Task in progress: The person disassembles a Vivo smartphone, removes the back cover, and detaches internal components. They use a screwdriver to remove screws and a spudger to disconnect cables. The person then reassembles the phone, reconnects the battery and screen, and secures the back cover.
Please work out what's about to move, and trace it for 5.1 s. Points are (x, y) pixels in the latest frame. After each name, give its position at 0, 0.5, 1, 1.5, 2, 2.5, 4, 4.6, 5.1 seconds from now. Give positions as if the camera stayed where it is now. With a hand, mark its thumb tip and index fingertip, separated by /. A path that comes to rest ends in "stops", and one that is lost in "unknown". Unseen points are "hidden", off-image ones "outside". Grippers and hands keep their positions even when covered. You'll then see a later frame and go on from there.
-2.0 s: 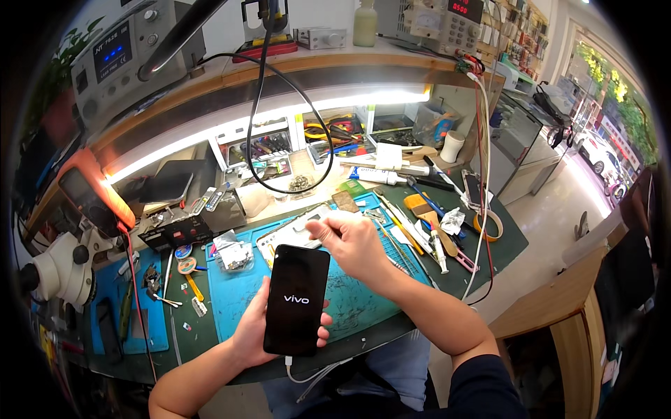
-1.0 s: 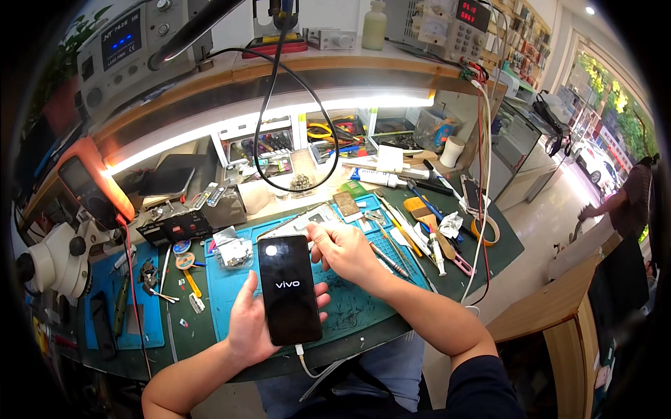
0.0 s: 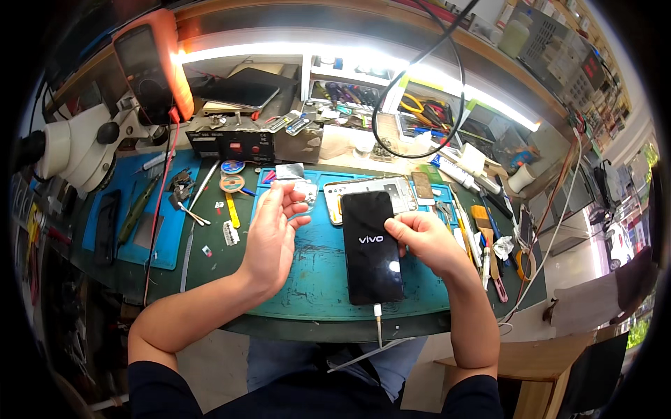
black Vivo smartphone: (372, 247) (359, 260) (359, 262) (359, 262) (359, 262) (359, 262) (378, 245) (348, 270) (348, 270)
black motherboard cover plate: (299, 188) (299, 188) (299, 188) (299, 188) (299, 188) (299, 188) (299, 188) (299, 188) (306, 168)
white charging cable: (380, 335) (380, 335) (380, 335) (380, 335) (380, 335) (380, 335) (498, 284) (470, 265) (470, 265)
left hand: (272, 184)/(296, 187) (306, 206)/(310, 201) (294, 196)/(297, 176) (329, 264)/(326, 277) (349, 324)/(336, 313) (356, 325)/(337, 315) (277, 156)/(294, 189) (286, 205)/(284, 163) (290, 196)/(291, 149)
right hand: (383, 223)/(390, 244) (368, 240)/(379, 257) (414, 189)/(420, 209) (455, 187)/(441, 186) (401, 196)/(405, 202) (380, 221)/(397, 235) (405, 266)/(380, 244) (379, 263)/(369, 243) (363, 189)/(365, 166)

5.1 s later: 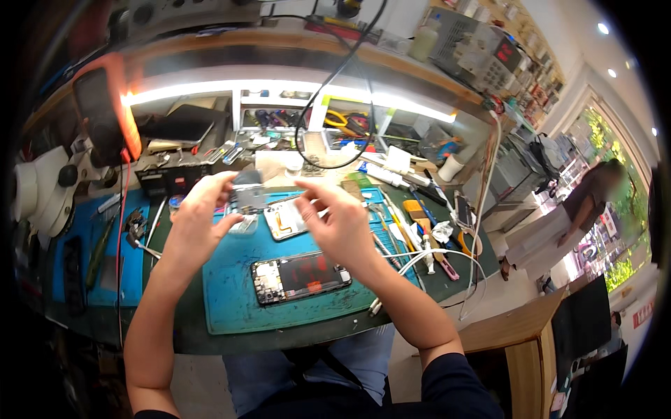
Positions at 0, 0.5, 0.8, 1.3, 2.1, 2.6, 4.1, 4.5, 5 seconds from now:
black motherboard cover plate: (247, 194) (302, 221) (284, 243) (283, 253) (276, 282) (270, 282) (272, 276) (271, 280) (264, 280)
silver precision screwdriver: hidden hidden hidden hidden hidden hidden (374, 247) (390, 251) (302, 195)
left hand: (236, 221)/(232, 177) (278, 246)/(285, 191) (276, 233)/(280, 223) (272, 234)/(274, 219) (248, 306)/(250, 286) (252, 317)/(259, 290) (244, 308)/(264, 286) (246, 295)/(267, 281) (225, 224)/(231, 190)
right hand: (300, 204)/(299, 183) (300, 224)/(297, 211) (300, 243)/(290, 237) (293, 245)/(290, 225) (288, 272)/(283, 266) (290, 278)/(285, 267) (301, 270)/(289, 257) (380, 236)/(392, 237) (321, 189)/(318, 165)

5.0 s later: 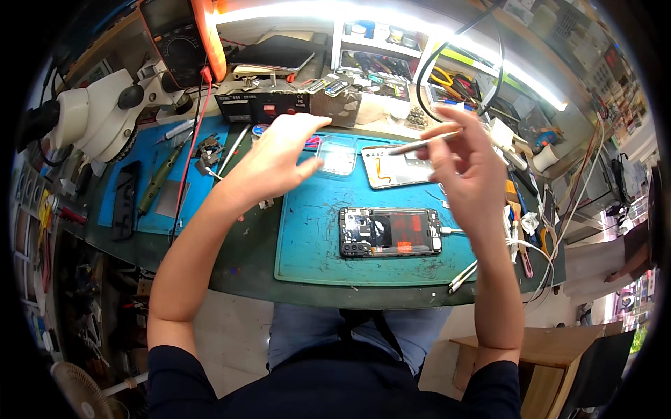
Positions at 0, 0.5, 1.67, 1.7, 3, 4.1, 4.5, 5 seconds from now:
silver precision screwdriver: (424, 142) (374, 153) (387, 151) (388, 151) (378, 206) (363, 215) (368, 209) (367, 209)
left hand: (317, 161)/(329, 125) (329, 181)/(336, 134) (339, 169)/(337, 162) (339, 169)/(337, 162) (343, 241)/(353, 235) (350, 229)/(371, 187) stops
right hand: (438, 142)/(437, 115) (386, 154)/(383, 129) (402, 151)/(404, 119) (402, 151)/(403, 120) (371, 220)/(360, 174) (366, 227)/(345, 184) (370, 221)/(346, 184) (360, 231)/(345, 187)

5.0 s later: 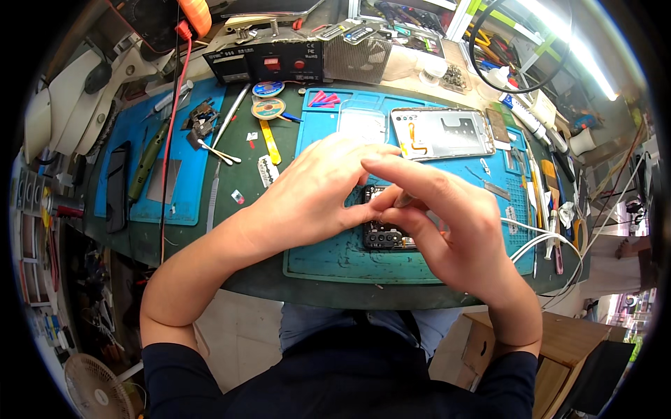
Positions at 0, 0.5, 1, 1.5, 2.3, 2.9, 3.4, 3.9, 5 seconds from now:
silver precision screwdriver: (403, 201) (402, 202) (428, 119) (418, 119) (424, 142) (434, 176) (436, 175) (422, 193) (429, 187)
left hand: (372, 210)/(399, 153) (373, 210)/(397, 150) (331, 125)/(338, 103) (337, 129)/(342, 111) (365, 166)/(361, 157) (369, 206)/(396, 198) (366, 203)/(401, 198) (365, 211)/(398, 205) (366, 195)/(379, 164)
right hand: (388, 221)/(370, 165) (393, 214)/(373, 163) (438, 120)/(443, 100) (424, 120)/(429, 104) (424, 145)/(433, 99) (421, 177)/(418, 120) (426, 175)/(420, 119) (420, 190)/(400, 145) (419, 198)/(403, 139)

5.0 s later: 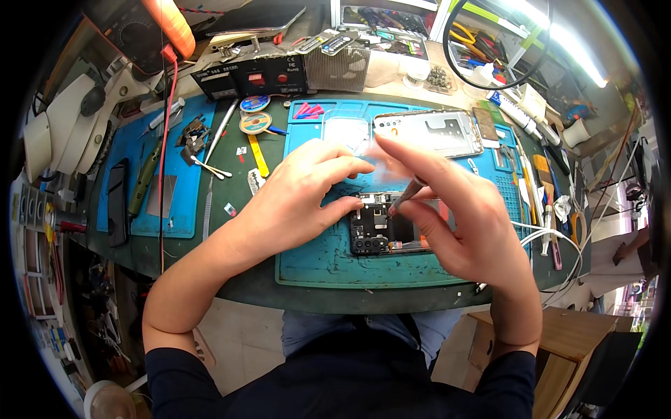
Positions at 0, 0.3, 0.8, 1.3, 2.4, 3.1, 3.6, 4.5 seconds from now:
silver precision screwdriver: (410, 192) (413, 191) (409, 191) (426, 169) (407, 126) (399, 155) (396, 154) (415, 144)
left hand: (353, 202)/(364, 171) (339, 166)/(344, 144) (317, 140)/(327, 120) (322, 140)/(329, 123) (338, 154)/(342, 134) (336, 178)/(341, 170) (341, 181)/(344, 165) (352, 167)/(346, 158)
right hand: (402, 202)/(380, 146) (403, 195)/(380, 141) (401, 202)/(382, 141) (422, 162)/(427, 95) (409, 121)/(418, 105) (399, 148)/(406, 124) (394, 149)/(403, 127) (421, 136)/(428, 106)

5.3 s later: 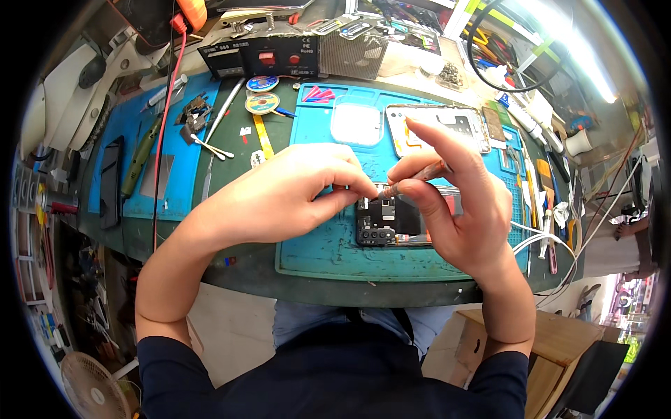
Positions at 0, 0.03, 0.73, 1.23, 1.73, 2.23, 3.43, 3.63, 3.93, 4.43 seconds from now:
silver precision screwdriver: (415, 179) (413, 179) (408, 176) (404, 175) (400, 173) (395, 171) (425, 147) (410, 155) (408, 155) (400, 155)
left hand: (351, 201)/(367, 192) (350, 203)/(366, 195) (328, 160)/(331, 149) (344, 165)/(335, 157) (342, 147)/(349, 134) (343, 156)/(357, 136) (366, 179)/(378, 150) (360, 179)/(371, 157) (359, 182)/(374, 159) (356, 180)/(373, 154)
right hand: (401, 181)/(409, 116) (397, 183)/(403, 120) (393, 189)/(384, 133) (384, 194)/(377, 123) (391, 178)/(369, 116) (388, 182)/(363, 124) (420, 141)/(431, 88) (401, 158)/(408, 103) (394, 166)/(391, 107) (393, 160)/(369, 104)

